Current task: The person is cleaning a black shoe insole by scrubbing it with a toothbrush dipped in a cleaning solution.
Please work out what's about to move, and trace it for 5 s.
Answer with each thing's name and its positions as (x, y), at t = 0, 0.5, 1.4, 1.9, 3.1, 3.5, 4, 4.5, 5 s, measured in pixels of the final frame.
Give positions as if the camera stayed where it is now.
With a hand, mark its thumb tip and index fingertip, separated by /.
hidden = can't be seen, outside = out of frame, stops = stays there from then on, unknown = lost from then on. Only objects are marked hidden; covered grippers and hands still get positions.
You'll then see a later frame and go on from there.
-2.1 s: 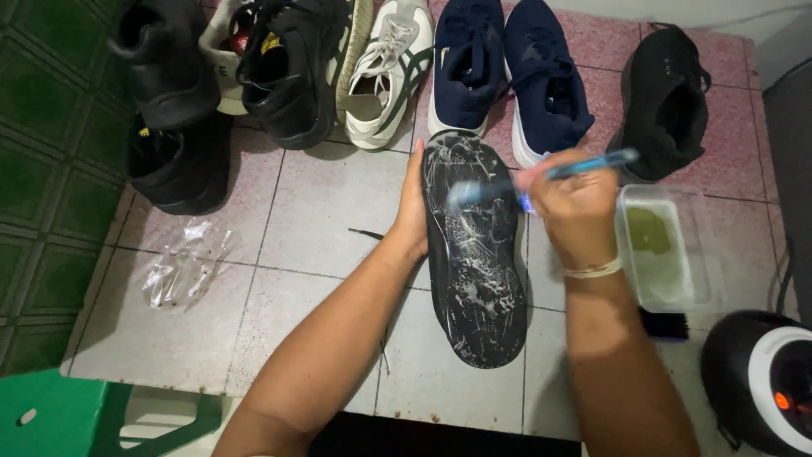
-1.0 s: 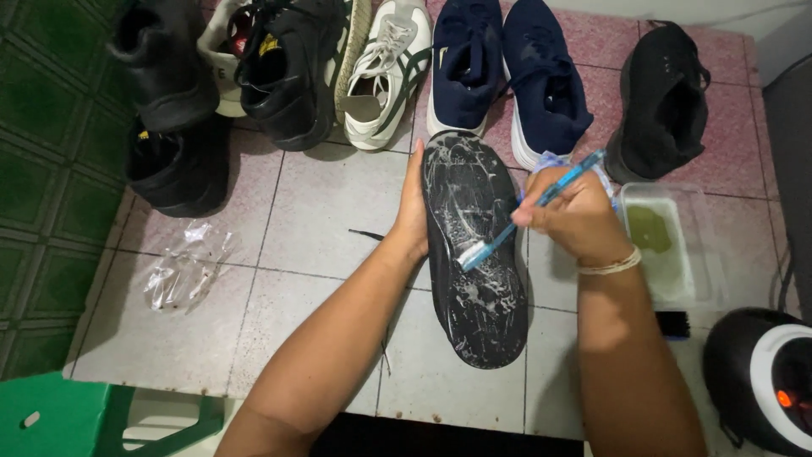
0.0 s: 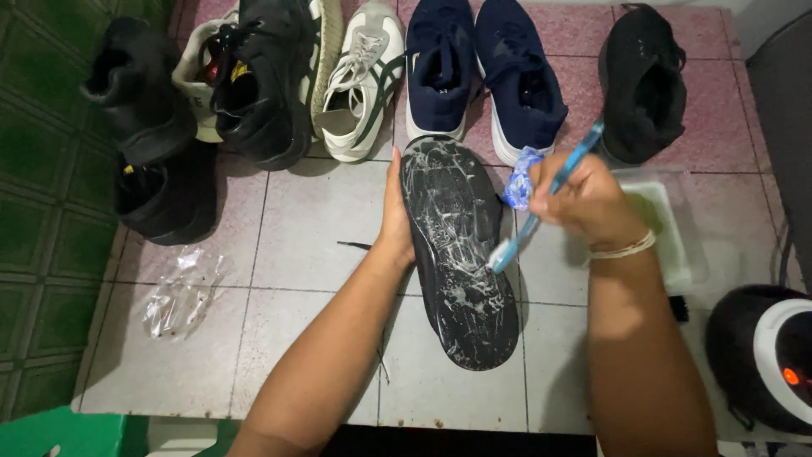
black shoe with soapy sole: (459, 251) (459, 252) (457, 252) (434, 225) stops
blue toothbrush: (548, 197) (543, 193) (538, 200) (537, 214) (537, 227) (532, 182) (526, 192) (523, 211) (512, 216)
left hand: (404, 148)/(446, 154) (400, 146)/(443, 152) (397, 149)/(442, 153) (348, 148)/(389, 139) stops
right hand: (529, 205)/(543, 193) (524, 198)/(538, 191) (519, 206)/(532, 199) (519, 219)/(531, 209) (517, 240)/(527, 229) (513, 185)/(520, 180) (508, 204)/(510, 202) (502, 222)/(504, 217) (491, 222)/(494, 216)

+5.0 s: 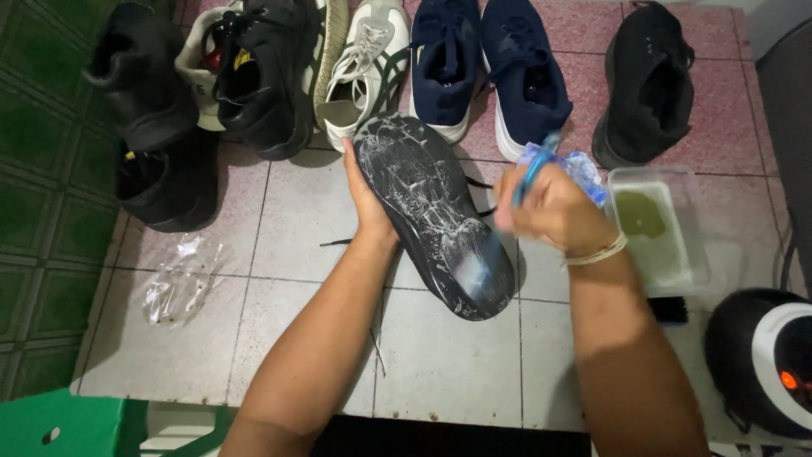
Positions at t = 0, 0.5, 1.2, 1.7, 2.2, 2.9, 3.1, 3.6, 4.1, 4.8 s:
black shoe with soapy sole: (434, 217) (435, 218) (435, 219) (435, 219) (435, 219) (438, 219) (441, 223) (441, 228) (447, 229) (450, 233)
blue toothbrush: (513, 209) (515, 226) (506, 195) (504, 210) (500, 213) (504, 190) (518, 172) (535, 167) (523, 175) (511, 175)
left hand: (346, 135)/(387, 125) (345, 137)/(388, 128) (348, 135)/(393, 131) (348, 135)/(393, 130) (351, 132)/(396, 128) (353, 132)/(396, 128) (362, 131)/(408, 128) (367, 132)/(410, 131) (363, 142)/(417, 140) (400, 142)/(432, 147)
right hand: (491, 215)/(494, 210) (484, 230)/(493, 225) (488, 203)/(492, 201) (481, 220)/(484, 215) (477, 225)/(481, 220) (487, 195)/(492, 192) (503, 171)/(510, 172) (516, 162)/(530, 161) (505, 178)/(515, 176) (487, 178)/(498, 175)

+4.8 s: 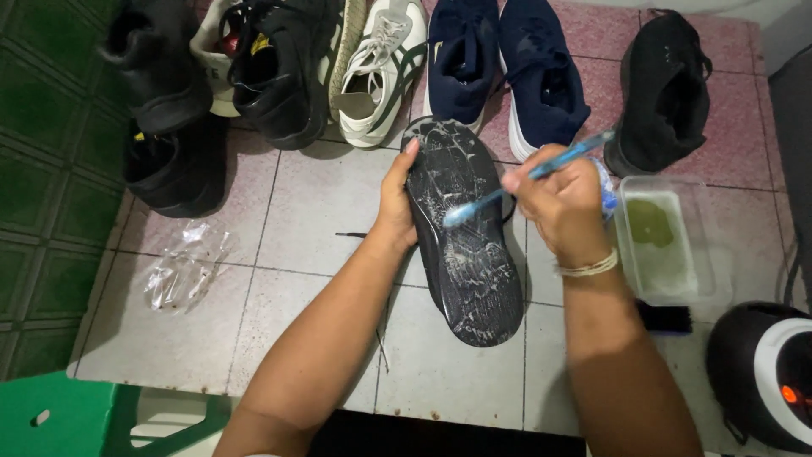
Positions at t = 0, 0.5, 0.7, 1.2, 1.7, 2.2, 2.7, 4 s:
blue toothbrush: (529, 176) (524, 190) (528, 183) (536, 181) (541, 182) (554, 169) (549, 175) (550, 181)
right hand: (504, 179)/(515, 176) (502, 196)/(507, 193) (502, 187)/(515, 182) (510, 183)/(526, 181) (524, 181)/(531, 177) (538, 165)/(543, 165) (539, 171)/(548, 169) (539, 173)/(548, 172)

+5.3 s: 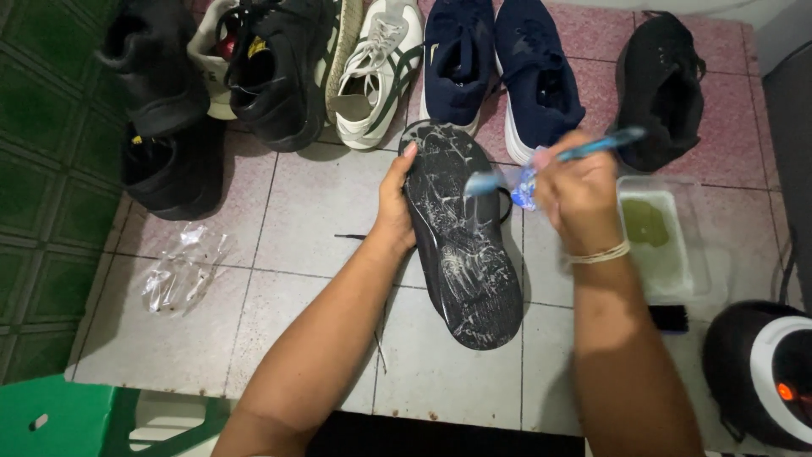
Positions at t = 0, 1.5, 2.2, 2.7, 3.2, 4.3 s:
blue toothbrush: (554, 159) (528, 183) (544, 156) (544, 155) (536, 158) (521, 202)
right hand: (545, 158)/(549, 159) (518, 182)/(523, 182) (533, 149)/(536, 149) (533, 150)/(538, 148) (526, 153)/(528, 151) (512, 199)/(516, 203)

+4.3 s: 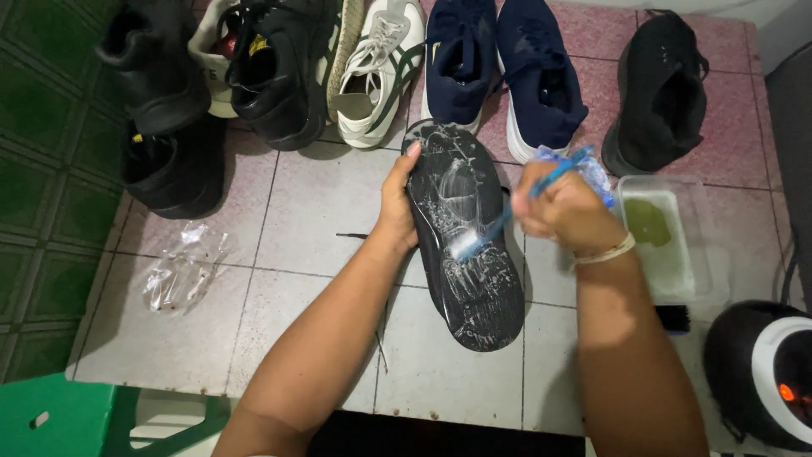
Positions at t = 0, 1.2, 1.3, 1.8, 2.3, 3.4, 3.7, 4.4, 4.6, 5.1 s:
blue toothbrush: (524, 202) (552, 177) (553, 192) (557, 189) (551, 182) (543, 164) (522, 196) (537, 161) (542, 149) (537, 152)
right hand: (515, 199)/(518, 204) (541, 175)/(543, 179) (542, 194)/(544, 194) (547, 196)/(546, 189) (534, 193)/(535, 187) (538, 164)/(534, 166) (512, 196)/(515, 200) (532, 161)/(527, 159) (539, 145)/(537, 143) (533, 147)/(532, 143)

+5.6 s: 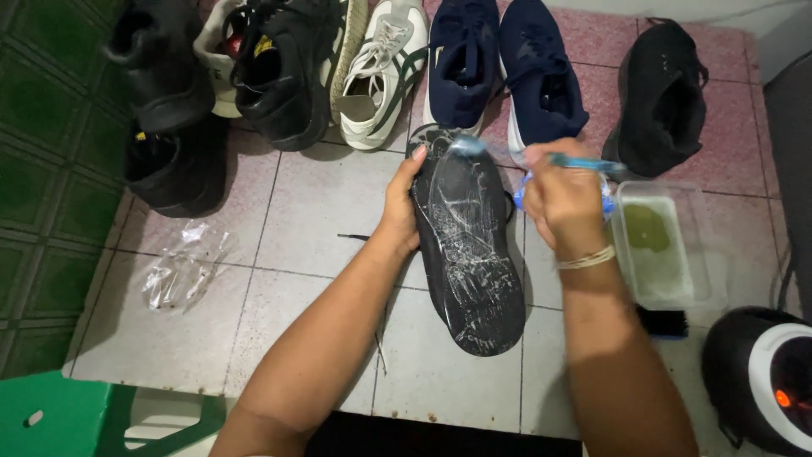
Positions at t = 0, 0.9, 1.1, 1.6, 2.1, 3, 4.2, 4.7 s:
blue toothbrush: (538, 156) (562, 163) (557, 185) (561, 204) (548, 197) (530, 256) (508, 232) (539, 217)
right hand: (536, 158)/(533, 153) (559, 157)/(562, 160) (551, 184)/(553, 182) (552, 205)/(556, 209) (542, 204)/(538, 208) (524, 263)/(520, 258) (494, 237)/(491, 242) (533, 229)/(532, 224)

